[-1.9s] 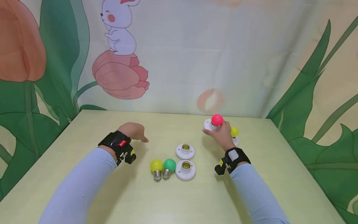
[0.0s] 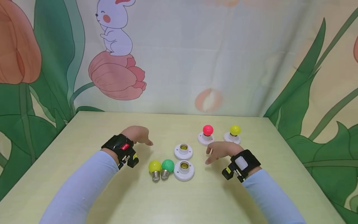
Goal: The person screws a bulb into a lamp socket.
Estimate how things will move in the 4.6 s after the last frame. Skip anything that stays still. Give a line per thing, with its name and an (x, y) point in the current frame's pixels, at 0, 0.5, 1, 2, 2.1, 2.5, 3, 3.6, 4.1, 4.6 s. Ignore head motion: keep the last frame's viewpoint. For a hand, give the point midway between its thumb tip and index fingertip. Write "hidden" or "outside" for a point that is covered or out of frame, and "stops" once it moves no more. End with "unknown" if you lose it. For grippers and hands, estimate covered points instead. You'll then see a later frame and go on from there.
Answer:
green light bulb: (167, 168) (167, 168) (167, 168) (167, 168) (167, 170) (177, 142) (189, 128) stops
white lamp socket: (184, 170) (183, 169) (186, 157) (191, 133) (191, 134) (192, 136) (190, 140) (190, 141) (189, 142) (188, 143)
left hand: (148, 139) (149, 140) (147, 139) (168, 156) (168, 161) (176, 140) (187, 126) (188, 126) (187, 129) (186, 130)
right hand: (200, 154) (180, 163) (180, 154) (184, 132) (184, 132) (184, 134) (180, 137) stops

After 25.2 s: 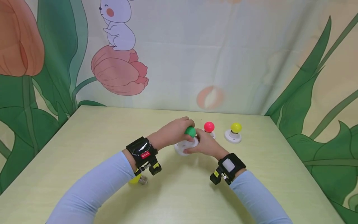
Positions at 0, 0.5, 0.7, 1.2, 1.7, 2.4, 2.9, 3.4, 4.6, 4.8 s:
green light bulb: (190, 132) (191, 133) (191, 132) (192, 134) (220, 128) (233, 144) stops
white lamp socket: (188, 144) (189, 144) (189, 144) (190, 143) (217, 137) (229, 151) (230, 155) (230, 155) hidden hidden
white lamp socket: (182, 152) (182, 152) (182, 152) (182, 152) (182, 152) (182, 152) (182, 152) (182, 152) (184, 121) (184, 123)
left hand: (188, 133) (189, 133) (188, 126) (155, 135) (153, 135) stops
right hand: (180, 139) (181, 139) (182, 138) (183, 140) (206, 135) (218, 147) (218, 131) (200, 149) (178, 121) (178, 124)

